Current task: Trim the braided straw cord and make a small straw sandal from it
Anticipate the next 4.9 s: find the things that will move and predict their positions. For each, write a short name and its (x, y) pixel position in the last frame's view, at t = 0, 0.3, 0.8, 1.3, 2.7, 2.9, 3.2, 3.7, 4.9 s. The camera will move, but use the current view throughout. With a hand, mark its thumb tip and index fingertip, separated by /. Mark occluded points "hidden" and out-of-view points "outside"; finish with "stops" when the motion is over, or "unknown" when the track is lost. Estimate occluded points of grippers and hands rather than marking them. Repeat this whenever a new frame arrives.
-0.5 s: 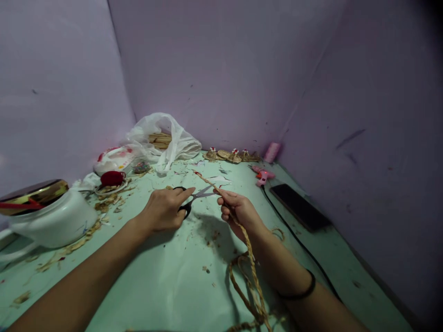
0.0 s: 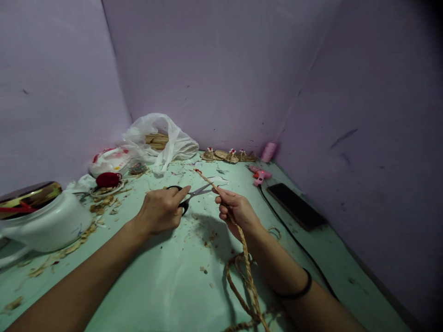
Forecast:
black-handled scissors: (191, 195) (193, 196) (192, 199) (194, 199) (197, 203) (193, 198) (176, 187) (175, 187) (178, 183)
braided straw cord: (248, 266) (243, 266) (242, 267) (239, 267) (241, 268) (242, 268) (239, 267) (232, 267) (237, 256)
left hand: (178, 205)/(189, 188) (179, 207)/(191, 189) (180, 208)/(193, 192) (180, 210)/(194, 193) (185, 216)/(200, 201) (189, 210)/(198, 200) (188, 191)/(184, 183) stops
right hand: (218, 191)/(214, 189) (215, 194)/(213, 192) (215, 195)/(213, 192) (211, 198)/(209, 196) (212, 198)/(209, 203) (213, 197)/(209, 195) (205, 204)/(202, 203) (193, 214)/(192, 218) (195, 214)/(195, 213)

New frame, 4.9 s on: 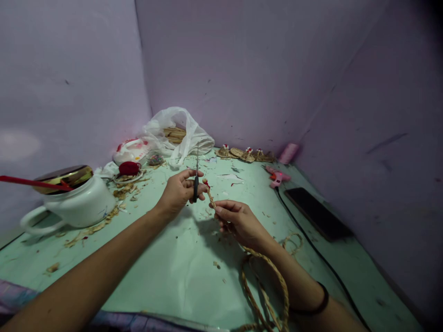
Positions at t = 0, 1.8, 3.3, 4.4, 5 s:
black-handled scissors: (197, 176) (163, 158) (200, 184) (206, 190) (200, 187)
braided straw cord: (255, 255) (222, 256) (206, 207) (209, 185) (206, 181)
left hand: (209, 187)/(202, 176) (176, 164)/(168, 155) (215, 195)/(205, 183) (221, 200)/(210, 189) (213, 196)/(204, 185)
right hand: (213, 208)/(212, 207) (312, 251)/(297, 260) (214, 215)/(207, 223) (212, 218)/(214, 222) (212, 230)/(221, 227)

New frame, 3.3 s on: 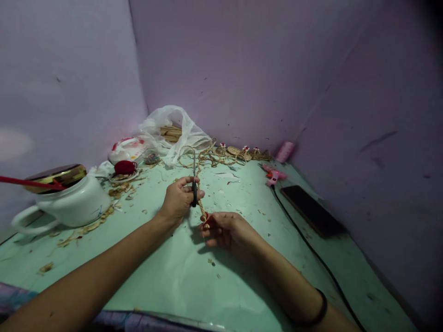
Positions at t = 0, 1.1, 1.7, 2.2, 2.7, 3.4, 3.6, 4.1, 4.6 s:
black-handled scissors: (195, 183) (201, 188) (195, 185) (191, 181) (195, 185) (203, 191) (208, 200) (208, 200) (202, 189)
braided straw cord: (201, 205) (204, 183) (200, 179) (204, 182) (201, 181) (213, 186) (214, 180) (214, 181) (216, 185)
left hand: (209, 193)/(200, 182) (215, 198)/(205, 187) (207, 194)/(199, 183) (202, 184)/(196, 180) (206, 194)/(199, 184) (205, 205)/(206, 192) (194, 213)/(211, 196) (192, 210)/(210, 196) (198, 203)/(209, 193)
right hand: (209, 213)/(201, 221) (205, 215)/(208, 219) (206, 228)/(215, 224) (216, 216)/(217, 210) (211, 227)/(209, 218) (220, 209)/(218, 202) (226, 205)/(222, 197) (225, 206)/(223, 204) (224, 206)/(219, 197)

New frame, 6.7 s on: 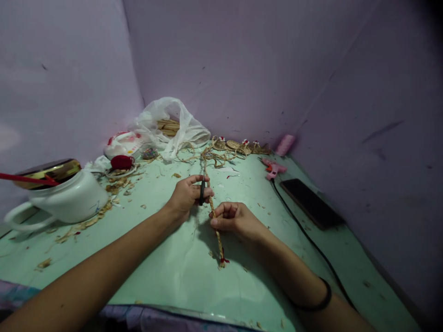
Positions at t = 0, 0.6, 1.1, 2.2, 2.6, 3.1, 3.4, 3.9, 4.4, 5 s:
black-handled scissors: (203, 181) (202, 180) (207, 181) (197, 177) (198, 178) (194, 176) (192, 176) (191, 176) (192, 176) (207, 198)
braided straw cord: (210, 192) (209, 196) (212, 197) (208, 197) (208, 196) (204, 194) (204, 195) (202, 196) (205, 195) (224, 181)
left hand: (214, 191)/(208, 180) (218, 190)/(206, 178) (221, 191)/(211, 179) (209, 187)/(203, 176) (208, 187)/(203, 176) (206, 186)/(200, 174) (203, 184)/(196, 171) (202, 184)/(196, 171) (203, 181)/(197, 174) (193, 210)/(210, 194)
right hand: (208, 223)/(215, 218) (209, 217)/(210, 214) (212, 210)/(212, 206) (211, 217)/(211, 215) (213, 216)/(210, 216) (205, 229)/(207, 222) (208, 235)/(202, 221) (211, 243)/(202, 220) (206, 223)/(208, 219) (223, 204)/(223, 197)

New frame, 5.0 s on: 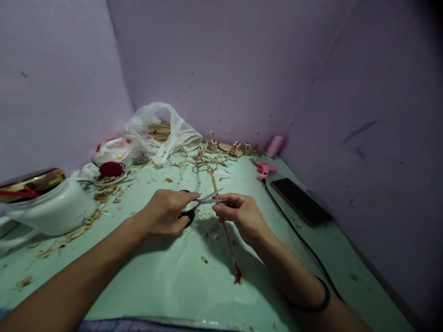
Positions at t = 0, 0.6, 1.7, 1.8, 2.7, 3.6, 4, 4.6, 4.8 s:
black-handled scissors: (199, 202) (193, 190) (181, 184) (187, 186) (187, 185) (201, 199) (199, 200) (198, 197) (184, 184)
braided straw cord: (214, 184) (214, 189) (200, 194) (195, 199) (196, 202) (214, 186) (214, 186) (213, 193) (202, 195)
left hand: (184, 215)/(202, 198) (180, 204)/(197, 192) (191, 188)/(191, 182) (195, 190)/(193, 185) (200, 193)/(192, 182) (185, 210)/(199, 190) (183, 211)/(200, 192) (191, 210)/(204, 198) (195, 191)/(193, 181)
right hand: (212, 207)/(214, 201) (213, 208)/(212, 192) (208, 219)/(200, 206) (203, 226)/(195, 217) (196, 227)/(198, 221) (213, 208)/(214, 199) (213, 210)/(213, 203) (214, 211)/(215, 202) (206, 223)/(203, 200)

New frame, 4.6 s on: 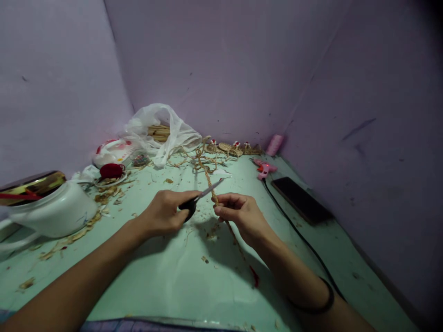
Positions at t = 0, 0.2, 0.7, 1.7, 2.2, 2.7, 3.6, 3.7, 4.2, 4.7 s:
black-handled scissors: (198, 197) (183, 184) (186, 186) (179, 181) (187, 185) (180, 182) (187, 185) (187, 185) (191, 187) (201, 201)
braided straw cord: (213, 193) (202, 195) (195, 206) (192, 206) (197, 210) (195, 208) (199, 208) (199, 208) (201, 210) (219, 223)
left hand: (190, 210)/(204, 198) (194, 191)/(192, 182) (201, 197)/(192, 184) (192, 188)/(185, 177) (201, 196)/(192, 183) (194, 188)/(186, 178) (201, 194)/(192, 182) (201, 194)/(192, 182) (201, 196)/(195, 188) (186, 215)/(199, 194)
right hand: (213, 211)/(214, 202) (206, 223)/(202, 200) (198, 225)/(197, 219) (197, 229)/(201, 233) (197, 221)/(195, 217) (195, 233)/(196, 223) (199, 224)/(203, 219) (199, 225)/(202, 220) (200, 221)/(204, 217) (215, 211)/(216, 196)

